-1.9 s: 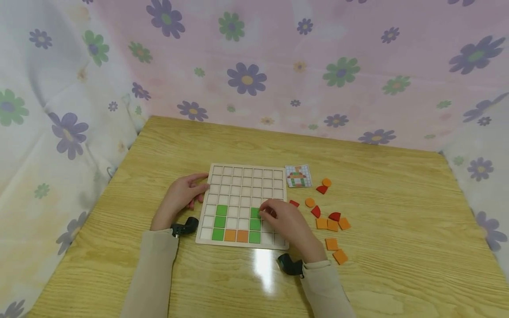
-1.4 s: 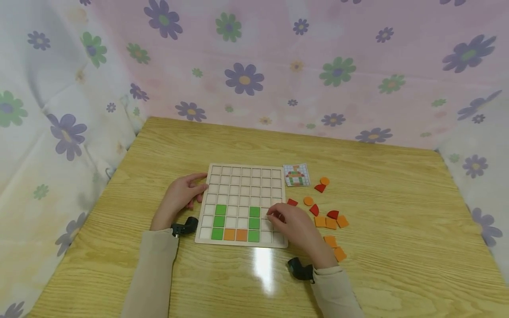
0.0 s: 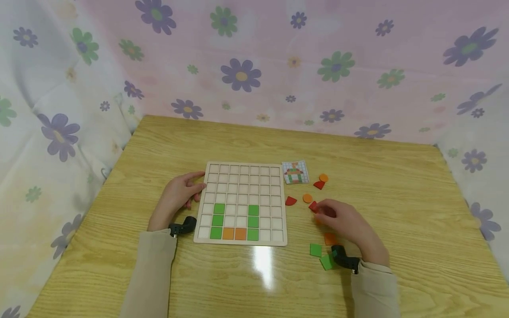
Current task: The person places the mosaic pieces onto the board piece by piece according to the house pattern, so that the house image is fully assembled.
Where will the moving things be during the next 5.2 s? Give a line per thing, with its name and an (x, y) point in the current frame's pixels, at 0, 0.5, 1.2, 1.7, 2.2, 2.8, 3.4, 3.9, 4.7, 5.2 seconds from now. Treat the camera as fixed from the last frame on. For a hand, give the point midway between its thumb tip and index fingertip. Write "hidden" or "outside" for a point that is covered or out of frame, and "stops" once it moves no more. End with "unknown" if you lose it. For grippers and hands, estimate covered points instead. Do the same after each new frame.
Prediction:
orange square tile: hidden (319, 218) (311, 220) (305, 217) (307, 215) (304, 209) (269, 205) (249, 200) (233, 199) (229, 198)
right hand: (319, 215) (324, 220) (317, 222) (310, 218) (311, 215) (307, 209) (273, 205) (252, 198) (238, 196) (234, 196)

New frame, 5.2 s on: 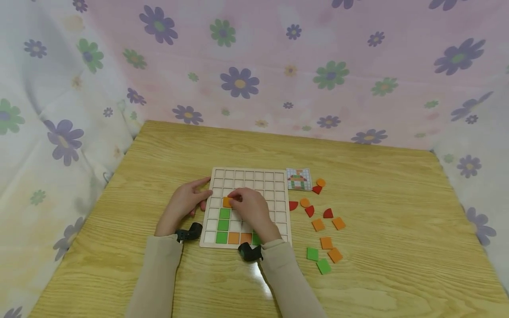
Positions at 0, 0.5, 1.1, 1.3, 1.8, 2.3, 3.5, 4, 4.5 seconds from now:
right hand: (233, 200) (231, 202) (237, 206) (245, 208) (266, 212) (293, 212) (322, 227) stops

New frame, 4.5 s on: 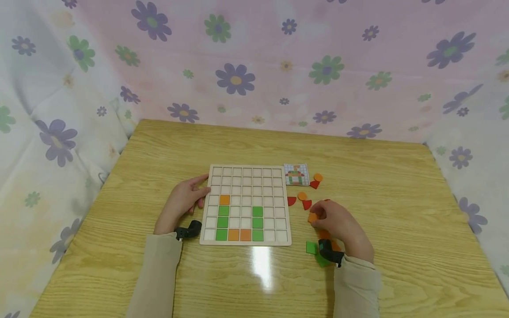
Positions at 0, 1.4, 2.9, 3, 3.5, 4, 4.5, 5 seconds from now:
orange square tile: (313, 217) (282, 205) (239, 197) (237, 197) stops
right hand: (317, 220) (284, 207) (245, 196) (243, 196) (240, 199) (240, 200) (245, 204) (262, 205)

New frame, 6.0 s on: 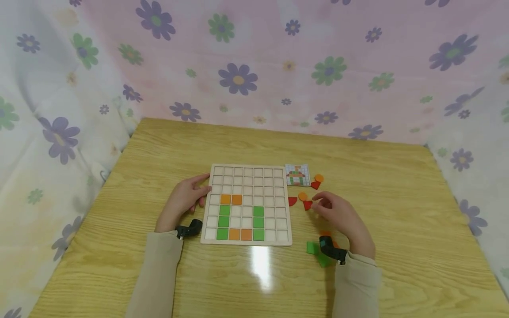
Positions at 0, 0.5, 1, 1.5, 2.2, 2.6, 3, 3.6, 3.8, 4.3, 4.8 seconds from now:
orange square tile: (337, 215) (336, 215) (336, 215) (331, 215) (327, 218) (314, 211) (293, 204) (272, 201) (267, 200) (255, 196) (251, 199)
right hand: (317, 204) (335, 207) (342, 215) (339, 215) (332, 217) (316, 211) (297, 202) (275, 201) (271, 199) (260, 197) (257, 200)

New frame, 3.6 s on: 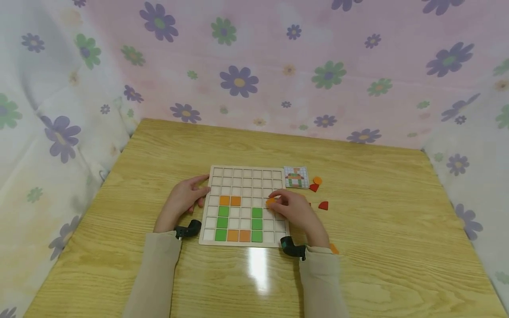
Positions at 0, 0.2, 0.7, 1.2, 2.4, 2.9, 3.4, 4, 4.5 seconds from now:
orange square tile: (271, 202) (266, 202) (254, 198) (250, 201) stops
right hand: (273, 203) (269, 201) (259, 199) (256, 202) (254, 201) (267, 210) (299, 214) (319, 225) (326, 238)

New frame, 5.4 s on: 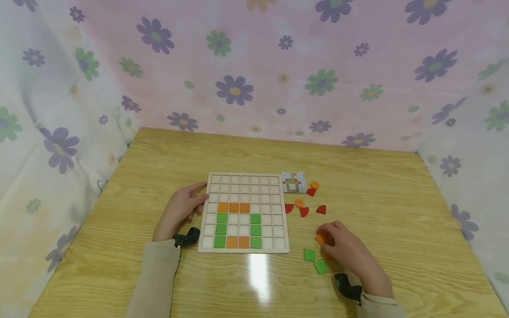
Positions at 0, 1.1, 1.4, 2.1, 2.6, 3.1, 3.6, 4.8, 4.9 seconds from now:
orange square tile: (321, 238) (316, 226) (306, 220) (281, 211) (266, 205) (260, 202) (256, 206) stops
right hand: (324, 241) (319, 228) (308, 222) (284, 210) (270, 204) (263, 202) (259, 205) (266, 202) (270, 201)

